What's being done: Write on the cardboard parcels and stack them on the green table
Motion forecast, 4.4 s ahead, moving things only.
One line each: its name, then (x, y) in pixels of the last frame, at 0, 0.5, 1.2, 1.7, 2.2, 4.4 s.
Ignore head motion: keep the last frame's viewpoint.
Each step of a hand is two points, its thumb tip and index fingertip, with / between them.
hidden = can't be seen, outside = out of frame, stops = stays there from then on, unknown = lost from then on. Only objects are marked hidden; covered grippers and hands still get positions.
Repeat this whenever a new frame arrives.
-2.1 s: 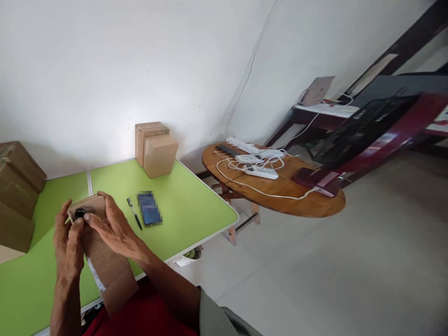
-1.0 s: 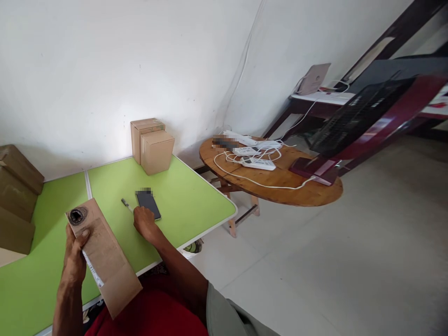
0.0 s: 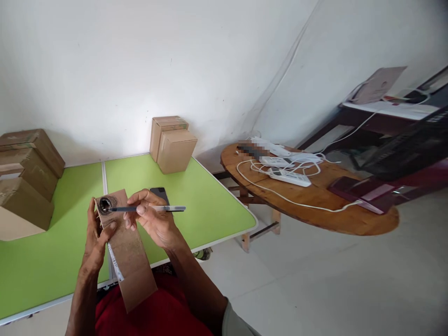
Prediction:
long cardboard parcel with white label: (127, 252) (127, 254) (126, 254) (105, 248) (105, 247) (111, 224)
black and clear pen: (147, 209) (140, 214) (150, 201) (140, 186) (138, 206) hidden
smartphone: (160, 195) (160, 195) (160, 195) (160, 195) (160, 195) (139, 210)
left hand: (114, 219)/(99, 198) (116, 220)/(96, 197) (115, 220)/(96, 198) (88, 219)/(85, 211) (89, 220)/(85, 213) (105, 214)/(96, 194)
right hand: (135, 208)/(127, 206) (119, 215)/(117, 216) (130, 199)/(130, 202) (126, 186)/(136, 197) (136, 207)/(141, 205) (134, 220)/(130, 209)

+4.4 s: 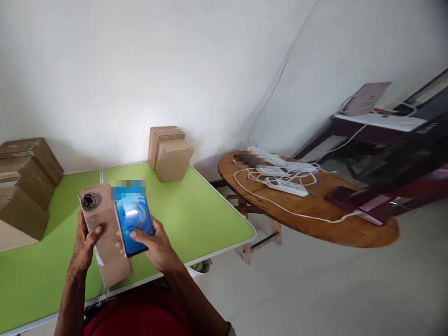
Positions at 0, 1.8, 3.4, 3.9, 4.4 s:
long cardboard parcel with white label: (105, 235) (188, 180) (180, 168) stops
smartphone: (134, 221) (153, 231) stops
cube-shaped taped cardboard parcel: (21, 219) (21, 219) outside (42, 244) (73, 225)
left hand: (100, 224)/(92, 203) (156, 179)/(159, 187) outside (34, 269)/(32, 244) (57, 251)/(60, 239)
right hand: (128, 231)/(125, 219) (182, 190)/(184, 180) (34, 213)/(39, 215) (86, 205)/(68, 213) (99, 225)/(110, 186)

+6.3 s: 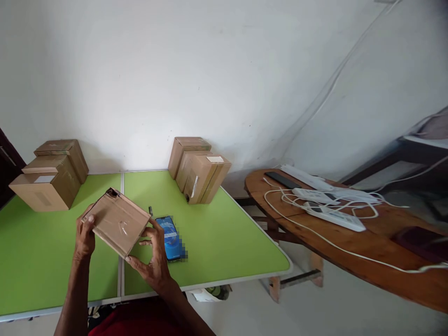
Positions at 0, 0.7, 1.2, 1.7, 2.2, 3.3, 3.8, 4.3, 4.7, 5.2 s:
black and clear pen: (151, 213) (151, 213) (151, 213) (156, 210) (175, 195) (221, 217) (209, 222) (231, 212) (151, 206) (151, 213)
smartphone: (170, 238) (170, 238) (171, 234) (182, 234) stops
cube-shaped taped cardboard parcel: (118, 223) (135, 240) (129, 240) (130, 243) (132, 244) (138, 247) (138, 248) (135, 245) (126, 246) (124, 242)
left hand: (96, 214)/(101, 221) (132, 214)/(128, 206) (124, 215)/(121, 210) (123, 218)/(121, 209) (127, 217)/(126, 210) (135, 220)/(133, 213) (135, 220)/(133, 213) (130, 219)/(128, 211) (119, 220)/(117, 212) (118, 217)/(116, 210)
right hand: (126, 256)/(139, 232) (140, 265)/(156, 225) (163, 246)/(177, 232) (153, 214)/(151, 212) (169, 186)/(169, 196) (171, 208)/(161, 211) (161, 214)/(151, 215) (186, 202)/(175, 210) (145, 217)/(146, 220) (147, 220)/(150, 218)

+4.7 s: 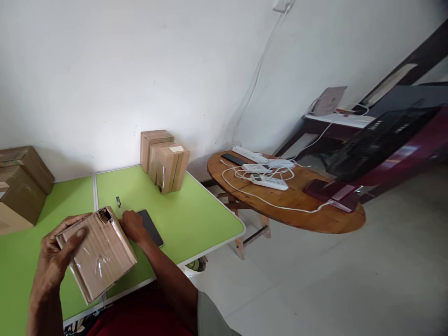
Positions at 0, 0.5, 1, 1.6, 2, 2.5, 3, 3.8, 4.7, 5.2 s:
black and clear pen: (120, 207) (121, 214) (123, 219) stops
smartphone: (151, 228) (151, 228) (143, 230) (152, 242) (108, 260) (112, 257) (156, 220) (145, 226) (148, 230) (148, 230)
cube-shaped taped cardboard parcel: (97, 254) (94, 251) (99, 255) (99, 255) (84, 264) (85, 264) (90, 252) (94, 254) (80, 246) (184, 181)
right hand: (121, 219)/(123, 222) (123, 221)/(127, 219) (140, 247)/(149, 233) (155, 251)/(151, 238) (104, 277)/(110, 242) (107, 287)/(113, 244) (151, 224)/(151, 219) (147, 230)/(150, 230) (107, 235)/(91, 238) (194, 198)/(192, 171)

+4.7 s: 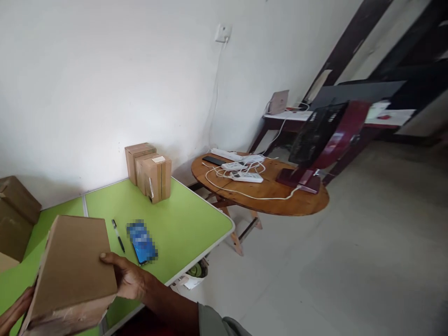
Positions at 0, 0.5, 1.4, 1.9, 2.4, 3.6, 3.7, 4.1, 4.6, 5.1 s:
cube-shaped taped cardboard parcel: (72, 275) (169, 192) (180, 193) stops
flat cardboard parcel with printed text: (10, 248) (10, 248) (10, 248) (10, 248) outside (82, 256) (76, 257) (59, 260) (94, 242) (82, 241)
right hand: (100, 259)/(84, 265) (180, 207)/(175, 181) (184, 205)/(186, 196) (144, 228)/(146, 221) (78, 262)/(81, 252) (116, 229)/(109, 228) (114, 236)/(107, 229) (98, 264)/(103, 235) (118, 225)/(112, 228) (119, 240)/(117, 237)

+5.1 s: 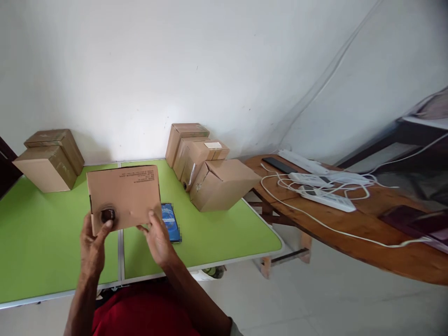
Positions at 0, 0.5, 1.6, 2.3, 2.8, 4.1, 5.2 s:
black and clear pen: (141, 204) (141, 204) (141, 204) (141, 204) hidden (145, 202) (143, 222)
flat cardboard parcel with printed text: (125, 198) (128, 241) (119, 236) (119, 237) (117, 239) (108, 234) (127, 240)
left hand: (109, 218)/(102, 210) (114, 213)/(110, 203) (106, 232)/(101, 225) (110, 231)/(103, 223) (108, 224)/(98, 218) (100, 231)/(91, 224) (121, 233)/(107, 220)
right hand: (151, 209)/(146, 205) (137, 224)/(136, 214) (143, 211)/(144, 204) (110, 220)/(133, 197) (114, 219)/(135, 199) (141, 209)/(145, 212) (125, 219)/(126, 216)

